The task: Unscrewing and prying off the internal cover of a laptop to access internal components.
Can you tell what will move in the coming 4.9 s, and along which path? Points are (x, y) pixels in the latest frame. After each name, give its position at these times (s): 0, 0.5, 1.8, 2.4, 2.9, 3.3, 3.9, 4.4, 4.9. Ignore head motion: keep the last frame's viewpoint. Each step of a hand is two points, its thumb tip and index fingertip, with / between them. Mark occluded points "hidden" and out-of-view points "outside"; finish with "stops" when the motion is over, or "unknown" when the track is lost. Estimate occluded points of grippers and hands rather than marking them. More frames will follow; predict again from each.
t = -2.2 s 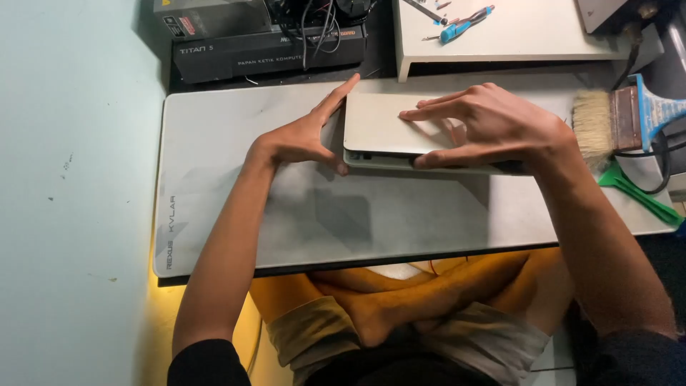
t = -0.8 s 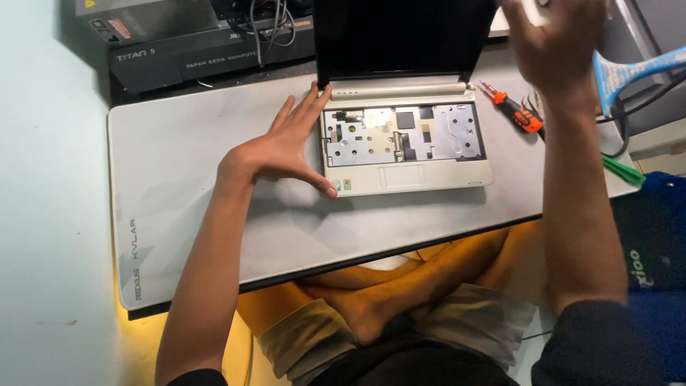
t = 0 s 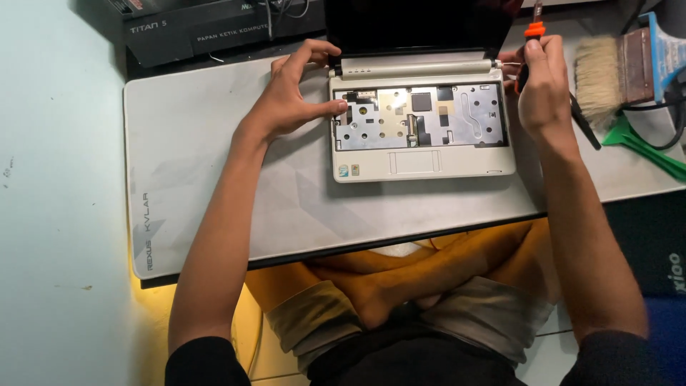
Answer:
white laptop: (419, 107) (361, 118) (373, 110) stops
orange and black screwdriver: (533, 45) (425, 25) (399, 62) (396, 66) (393, 69) (392, 70) (390, 75) (351, 61) (348, 64)
left hand: (345, 113)/(338, 60) (306, 74)/(293, 56) (352, 103)/(355, 95) (351, 105)/(356, 100) (350, 103)/(355, 100) (352, 102)/(355, 102) (351, 103)/(356, 102) (344, 96)/(347, 94) (331, 88)/(342, 83)
right hand: (538, 44)/(530, 52) (428, 41)/(435, 39) (397, 46)/(406, 57) (401, 52)/(412, 60) (398, 56)/(410, 64) (393, 65)/(396, 68) (394, 68)/(397, 72) (356, 63)/(371, 65) (346, 46)/(380, 43)

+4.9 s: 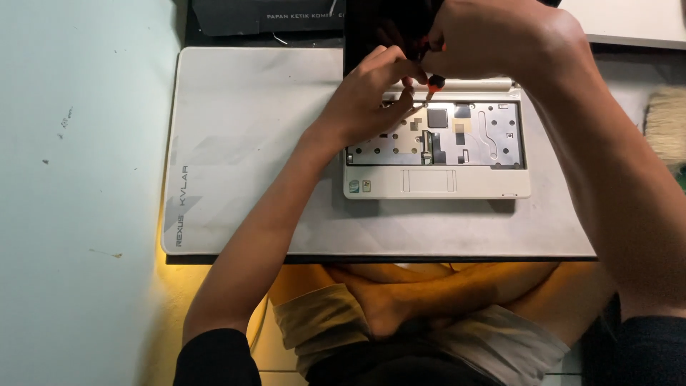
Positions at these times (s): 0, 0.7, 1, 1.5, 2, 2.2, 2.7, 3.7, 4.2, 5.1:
orange and black screwdriver: (437, 70) (452, 54) (456, 67) (449, 64) (443, 67) (434, 66) (445, 65) stops
left hand: (405, 90)/(418, 87) (445, 89)/(438, 78) (457, 100)/(432, 81) (443, 91)/(431, 81) (416, 81)/(430, 72) (416, 79)/(426, 78) (424, 86)/(433, 76) (421, 85)/(431, 76) stops
right hand: (427, 49)/(465, 53) (447, 26)/(484, 46) (458, 62)/(454, 59) (447, 50)/(446, 43) (424, 44)/(448, 43) (425, 67)/(433, 46) (430, 44)/(456, 50) (441, 63)/(439, 45) (432, 55)/(445, 46) (431, 61)/(438, 45)

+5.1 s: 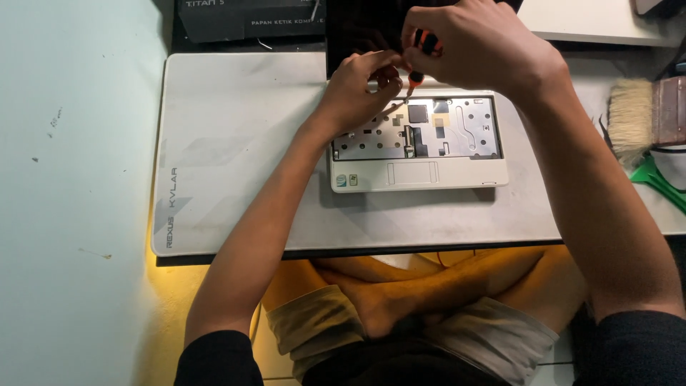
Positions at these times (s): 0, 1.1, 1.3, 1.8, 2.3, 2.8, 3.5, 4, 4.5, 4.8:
orange and black screwdriver: (420, 63) (425, 60) (421, 60) (425, 60) (428, 60) (472, 45) (469, 67) (475, 61) (467, 71) (474, 64)
tiny black screw: hidden hidden hidden (407, 100) (406, 100) (410, 75) (413, 80) hidden hidden hidden
left hand: (395, 81)/(407, 76) (398, 84)/(413, 72) (399, 84)/(410, 73) (399, 83)/(412, 73) (398, 84)/(409, 75) (409, 83)/(414, 75) (417, 88)/(412, 89) (322, 57)/(313, 67) (256, 84)/(246, 88) (259, 50)/(245, 67)
right hand: (406, 59)/(412, 44) (418, 52)/(425, 43) (406, 78)/(405, 41) (417, 68)/(416, 46) (419, 59)/(426, 45) (473, 38)/(473, 30) (475, 58)/(478, 55) (483, 53)/(484, 49) (473, 63)/(473, 58) (479, 54)/(485, 41)

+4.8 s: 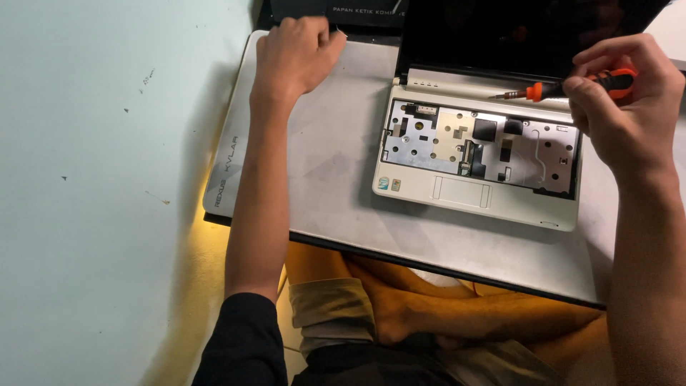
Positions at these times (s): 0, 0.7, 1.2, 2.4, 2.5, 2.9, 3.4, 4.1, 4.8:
orange and black screwdriver: (563, 89) (470, 109) (457, 101) (426, 103) (428, 102) (426, 106) (419, 111) (380, 101) (378, 103)
left hand: (331, 40)/(314, 55) (402, 108)/(416, 110) (390, 119)/(393, 114) (378, 120)/(380, 113) (380, 120)/(381, 113) (382, 122)/(383, 113) (387, 123)/(382, 112) (372, 117)/(381, 110) (374, 134)/(384, 129)
right hand: (572, 79)/(583, 66) (454, 93)/(478, 100) (456, 79)/(472, 89) (429, 88)/(436, 91) (429, 88)/(436, 91) (424, 91)/(434, 93) (416, 95)/(427, 97) (379, 77)/(429, 101) (349, 94)/(379, 92)

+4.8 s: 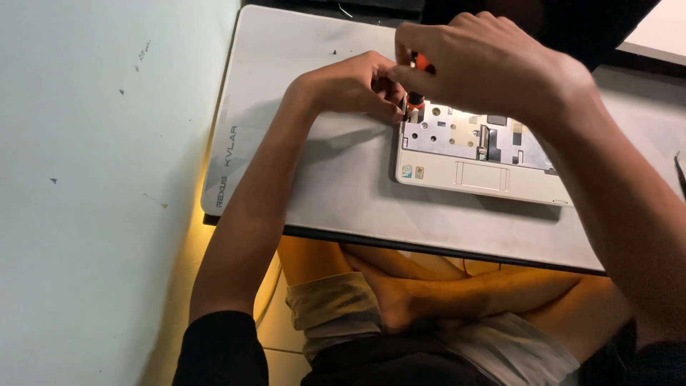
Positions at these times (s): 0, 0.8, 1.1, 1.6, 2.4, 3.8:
left hand: (398, 118)/(408, 112) (398, 125)/(402, 101) (399, 122)/(407, 107) (393, 103)/(398, 107) stops
right hand: (390, 72)/(414, 71) (393, 81)/(440, 76) (401, 102)/(432, 88) (416, 84)/(426, 62) (403, 81)/(425, 65) (411, 86)/(424, 65)

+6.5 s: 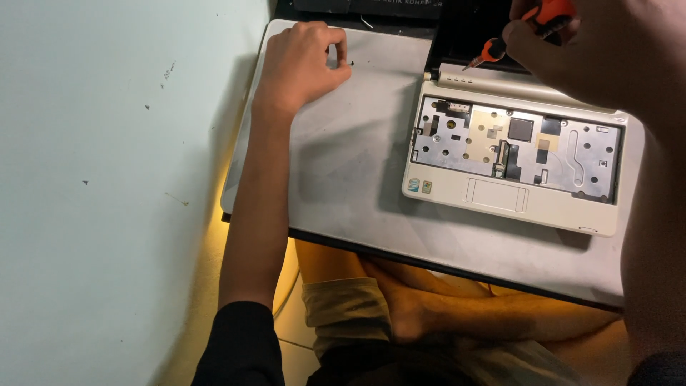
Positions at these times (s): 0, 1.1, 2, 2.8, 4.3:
orange and black screwdriver: (518, 34) (536, 85) (539, 113) (542, 110) (527, 114)
left hand: (336, 64)/(338, 65) (417, 100)/(424, 106) (484, 141)/(493, 145) (483, 141)/(494, 146) (479, 123)/(486, 129)
right hand: (520, 24)/(528, 19) (533, 77)/(548, 80) (542, 100)/(551, 97) (546, 97)/(554, 94) (511, 116)/(521, 98)

